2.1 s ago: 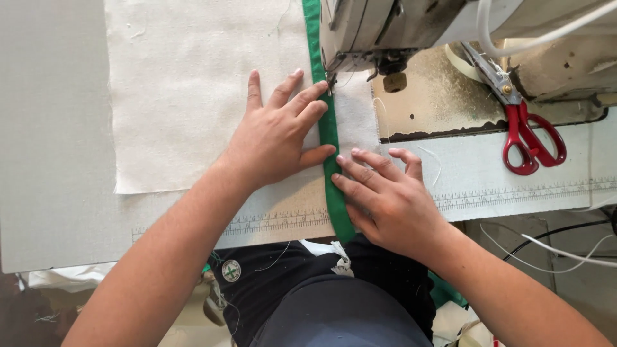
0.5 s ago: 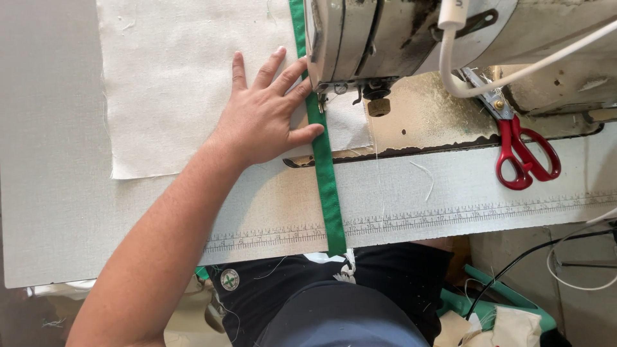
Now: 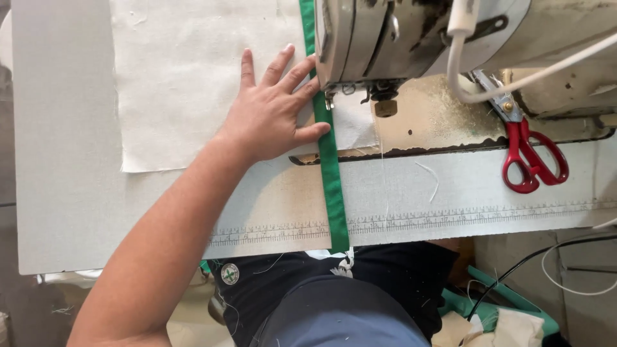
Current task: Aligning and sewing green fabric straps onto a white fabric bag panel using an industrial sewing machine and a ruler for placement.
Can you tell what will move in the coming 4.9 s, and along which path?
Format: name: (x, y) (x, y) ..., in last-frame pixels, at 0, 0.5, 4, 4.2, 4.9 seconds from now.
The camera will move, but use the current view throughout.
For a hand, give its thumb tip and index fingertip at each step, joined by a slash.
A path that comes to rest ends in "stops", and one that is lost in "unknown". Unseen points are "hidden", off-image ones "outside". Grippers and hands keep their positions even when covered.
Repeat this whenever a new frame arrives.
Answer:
white fabric bag panel: (222, 82) (255, 96) (270, 170) (273, 175) (396, 181)
green fabric strap: (326, 145) (328, 150) (342, 104) (339, 108) (319, 185)
left hand: (332, 126)/(324, 77) (290, 33)/(295, 19) (257, 107)/(269, 89) (203, 120)/(213, 111) (336, 217)/(323, 156)

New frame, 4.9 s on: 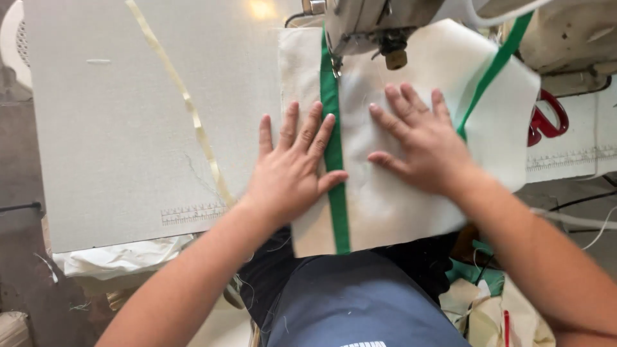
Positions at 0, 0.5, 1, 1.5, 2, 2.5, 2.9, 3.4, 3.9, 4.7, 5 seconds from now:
white fabric bag panel: (405, 135) (407, 137) (412, 132) (408, 125) (406, 109) (403, 121) (410, 117) (409, 120) (410, 116) (401, 89) (396, 85)
green fabric strap: (333, 140) (339, 142) (344, 143) (346, 140) (337, 122) (338, 134) (337, 111) (339, 134) (339, 128) (335, 100) (333, 102)
left hand: (348, 176)/(333, 117) (347, 197)/(340, 165) (359, 188)/(344, 123) (359, 183)/(341, 125) (335, 150)/(311, 90) (335, 233)/(323, 203) (356, 153)/(349, 154) (359, 229)/(339, 224) (355, 195)/(338, 163) (351, 177)/(337, 109) (349, 152)/(332, 85)
right hand: (371, 158)/(373, 106) (391, 193)/(377, 188) (369, 197)/(359, 142) (366, 198)/(353, 144) (359, 170)/(349, 116) (393, 205)/(378, 196) (377, 146)/(369, 141) (362, 175)/(359, 167) (369, 230)/(365, 230) (377, 192)/(354, 172) (371, 172)/(349, 151)

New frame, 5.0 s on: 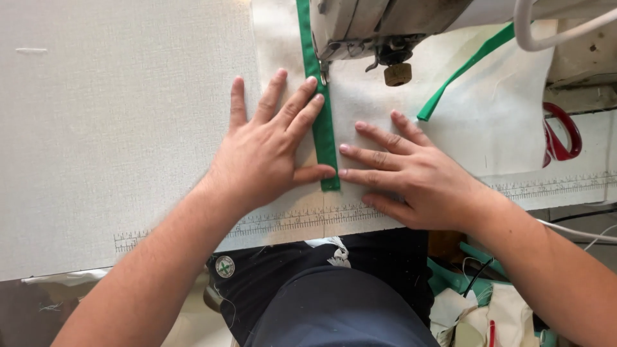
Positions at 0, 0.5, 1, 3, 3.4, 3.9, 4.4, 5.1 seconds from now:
white fabric bag panel: (395, 101) (391, 90) (397, 51) outside (104, 99) (98, 158) (116, 175) (110, 174)
green fabric strap: (321, 116) (319, 110) (312, 81) outside (94, 203) (122, 275) (270, 191) (276, 191)
red-handled scissors: (559, 130) (559, 130) (559, 130) (559, 130) (559, 130) (530, 96) (479, 204) (357, 234)
left hand: (337, 174)/(321, 94) (332, 160)/(318, 95) (328, 109)/(312, 41) (188, 15)/outside (219, 168)/(175, 108) (281, 186)/(275, 125) (284, 218)/(234, 150) (288, 223)/(230, 148)
right hand: (362, 199)/(337, 174) (355, 205)/(337, 162) (351, 152)/(334, 115) (523, 218)/(521, 148) (351, 197)/(336, 129) (532, 128)/(550, 95) (481, 236)/(475, 231) (364, 274)/(399, 272)

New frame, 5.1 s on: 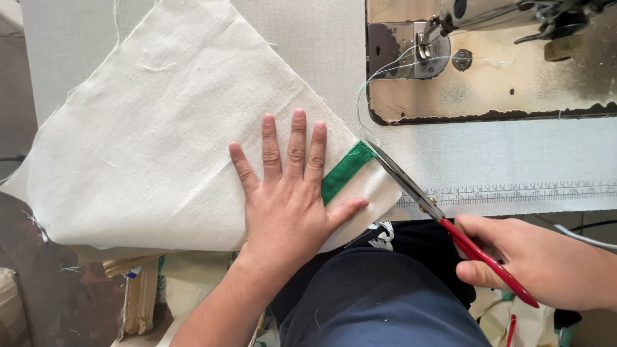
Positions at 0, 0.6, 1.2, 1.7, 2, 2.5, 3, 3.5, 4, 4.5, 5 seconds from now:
white fabric bag panel: (193, 140) (202, 138) (204, 136) (159, 60) (201, 27) stops
green fabric strap: (345, 172) (345, 172) (344, 171) (266, 114) (281, 79) (257, 101) (260, 106) (258, 113) (257, 120) (260, 124) (274, 128)
red-handled scissors: (443, 222) (430, 218) (438, 204) outside outside stops
left hand: (371, 206)/(321, 122) (372, 204)/(322, 123) (373, 203)/(323, 120) outside outside (227, 267)/(230, 255) (246, 292)/(251, 299) (262, 286)/(267, 292) (282, 274)/(289, 274) (279, 277)/(286, 273) (306, 298)/(315, 296)
right hand: (446, 263)/(479, 264) (427, 260)/(468, 261) (436, 244)/(462, 250) (588, 98)/outside (327, 107)/(336, 32) (429, 189)/(407, 131) (434, 57)/(449, 52) (464, 46)/(514, 86) (433, 50)/(446, 64) (488, 64)/(546, 49) (422, 235)/(412, 173)

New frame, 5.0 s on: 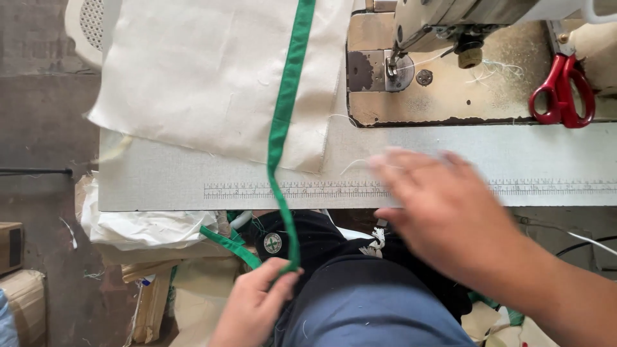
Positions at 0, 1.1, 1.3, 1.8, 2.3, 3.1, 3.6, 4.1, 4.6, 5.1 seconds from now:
white fabric bag panel: (222, 67) (222, 67) (222, 67) (294, 136) (307, 146) (388, 150) (447, 142) (459, 139) (461, 135) (460, 133)
green fabric strap: (278, 140) (361, 154) (287, 211) (333, 165) (291, 168) (345, 177) (398, 175) (410, 172) (392, 165) (395, 161)
left hand: (292, 277)/(301, 277) (274, 307)/(245, 301) (151, 253)/(143, 270) (270, 128)/(249, 85) (291, 145)/(266, 111) (367, 171)/(360, 126) (400, 172)/(395, 125) (396, 173)/(382, 135) (395, 165)/(381, 126) (398, 165)/(388, 110)
right hand: (383, 213)/(371, 161) (296, 321)/(308, 308) (323, 234)/(328, 245) (305, 161)/(306, 112) (291, 176)/(286, 158) (413, 142)/(429, 90) (406, 150)/(395, 117) (427, 142)/(410, 120) (406, 134)/(392, 107) (404, 121)/(399, 93)

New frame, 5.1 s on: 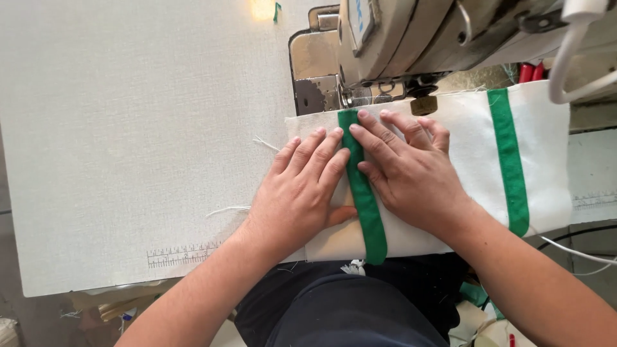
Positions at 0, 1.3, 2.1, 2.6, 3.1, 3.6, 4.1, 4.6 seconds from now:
green fabric strap: (363, 188) (356, 190) (358, 201) (357, 201) (359, 205) (361, 196) (358, 208) (356, 206)
left hand: (362, 210)/(344, 151) (359, 179)/(344, 127) (363, 179)/(340, 119) (362, 176)/(343, 114) (366, 182)/(344, 117) (372, 289)/(352, 269) (370, 294)/(362, 305) (305, 226)/(275, 170)
right hand: (363, 160)/(355, 129) (358, 173)/(352, 123) (555, 140)/(562, 119) unknown

